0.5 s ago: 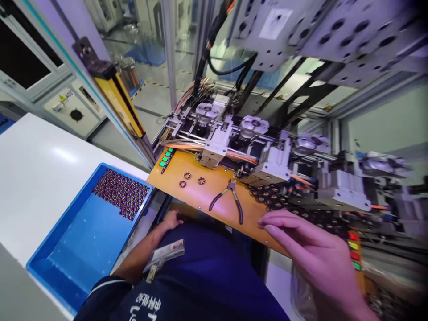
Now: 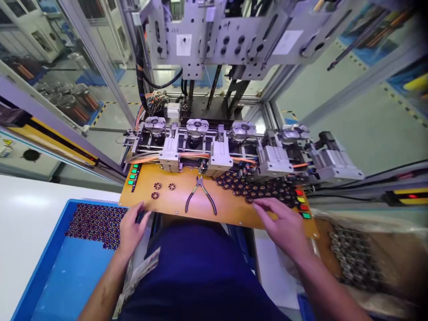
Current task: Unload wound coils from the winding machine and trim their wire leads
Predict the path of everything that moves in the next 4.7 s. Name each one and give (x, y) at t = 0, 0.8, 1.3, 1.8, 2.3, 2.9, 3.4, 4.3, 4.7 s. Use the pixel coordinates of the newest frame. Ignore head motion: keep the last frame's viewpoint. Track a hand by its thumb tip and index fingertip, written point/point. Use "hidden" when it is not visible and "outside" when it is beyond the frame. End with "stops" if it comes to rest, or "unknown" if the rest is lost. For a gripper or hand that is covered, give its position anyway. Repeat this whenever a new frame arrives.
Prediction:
bare black stator core: hidden (224, 196) (174, 200) (167, 196) (149, 120) (155, 126) (150, 125) (153, 124) (154, 123)
bare black stator core: hidden hidden hidden hidden hidden hidden hidden (253, 200) (240, 192)
left hand: (149, 214)/(145, 206) (159, 203)/(155, 193) (188, 214)/(182, 189) (183, 206)/(172, 184) (159, 195)/(149, 182) (162, 194)/(151, 182) (159, 195)/(150, 183) (168, 132)/(157, 117) (192, 195)/(193, 180)
right hand: (254, 206)/(251, 206) (225, 198)/(221, 199) (184, 204)/(176, 207) (172, 199)/(167, 202) (151, 126)/(153, 129) (156, 127)/(156, 130) (166, 130)/(156, 132) (253, 207)/(249, 200) (237, 197)/(232, 197)

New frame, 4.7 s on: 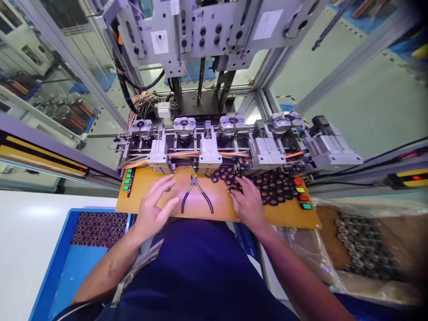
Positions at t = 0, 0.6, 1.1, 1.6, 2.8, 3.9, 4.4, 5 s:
bare black stator core: (233, 188) (174, 202) (171, 174) (181, 123) stops
bare black stator core: hidden hidden hidden hidden hidden (252, 192) (196, 208) (241, 113)
left hand: (178, 197)/(179, 182) (177, 209)/(177, 193) (160, 198)/(153, 184) (151, 195)/(143, 186) (149, 195)/(143, 186) (200, 181)/(199, 159) (199, 217)/(201, 201) (149, 196)/(144, 189)
right hand: (230, 194)/(226, 194) (181, 205)/(172, 206) (176, 175)/(168, 176) (184, 123)/(182, 127) (209, 130)/(189, 121) (248, 197)/(241, 197) (201, 214)/(193, 213) (245, 116)/(239, 120)

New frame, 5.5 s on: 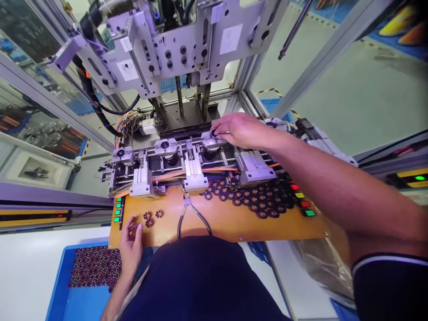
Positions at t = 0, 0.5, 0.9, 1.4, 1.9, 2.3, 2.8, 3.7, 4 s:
bare black stator core: hidden hidden hidden (275, 213) (251, 227) (210, 249) (266, 120) (267, 123) (268, 123)
left hand: (141, 224)/(135, 217) (141, 224)/(135, 217) (141, 227)/(135, 219) (136, 231)/(127, 221) (183, 237)/(181, 220) (215, 265)/(216, 240) (143, 238)/(138, 225) (139, 234)/(132, 225) (137, 235)/(130, 227)
right hand: (217, 135)/(212, 138) (230, 140)/(213, 138) (226, 143)/(211, 140) (273, 215)/(267, 204) (255, 235)/(246, 232) (215, 261)/(206, 263) (269, 125)/(263, 129) (268, 125)/(267, 123) (285, 131)/(265, 127)

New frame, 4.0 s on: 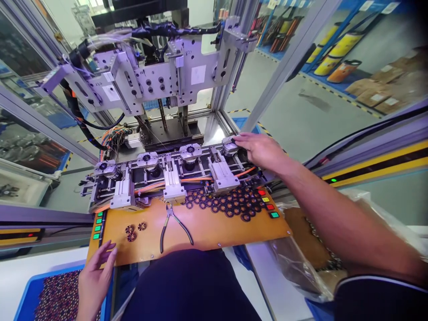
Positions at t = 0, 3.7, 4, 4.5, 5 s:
red wire-wound stator coil: (132, 236) hidden hidden (120, 271) outside
right hand: (246, 147)/(232, 144) (263, 192)/(263, 194) unknown

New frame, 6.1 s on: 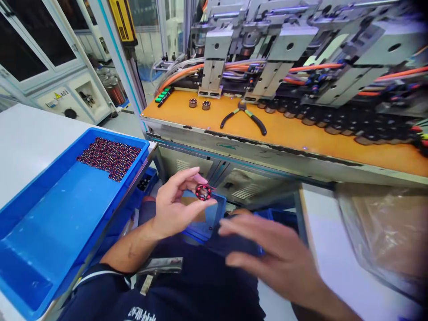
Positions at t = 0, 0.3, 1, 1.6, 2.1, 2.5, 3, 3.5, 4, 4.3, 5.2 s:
red wire-wound stator coil: (203, 192) (206, 200) (209, 204) (210, 213) (212, 217) (223, 231) (217, 223) (218, 229) (218, 229) (218, 228) (221, 236)
left hand: (217, 205)/(201, 168) (214, 209)/(204, 176) (214, 221)/(209, 191) (214, 227)/(215, 204) (215, 231)/(219, 209) (222, 245)/(227, 224) (218, 239)/(222, 214) (220, 250)/(222, 220) (221, 253)/(221, 224) (221, 260)/(225, 218) (221, 274)/(227, 228)
right hand: (224, 246)/(219, 226) (207, 203)/(215, 206) (222, 206)/(221, 217) (220, 208)/(228, 225) (229, 222)/(239, 232) (212, 212)/(221, 219) (224, 210)/(235, 222) (226, 221)/(227, 235) (227, 225)/(231, 240) (228, 227)/(234, 243) (233, 239)/(227, 236)

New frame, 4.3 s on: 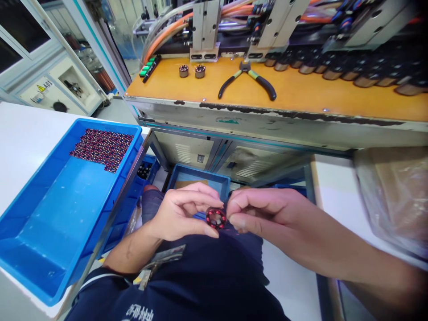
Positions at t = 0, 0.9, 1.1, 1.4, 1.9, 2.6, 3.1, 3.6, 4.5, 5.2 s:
red wire-wound stator coil: (216, 218) (219, 227) (217, 226) (218, 220) (220, 211) (208, 228) (205, 205) (214, 223) (210, 201) (213, 213)
left hand: (220, 252)/(223, 206) (220, 271)/(227, 218) (218, 270)/(225, 219) (223, 257)/(225, 212) (218, 223)/(223, 205) (193, 223)/(216, 220) (194, 238)/(199, 211) (201, 230)/(222, 218) (209, 221)/(211, 198) (206, 226)/(220, 206)
right hand: (227, 216)/(236, 232) (233, 230)/(226, 227) (233, 227)/(229, 228) (235, 221)/(229, 225) (235, 213)/(232, 219) unknown

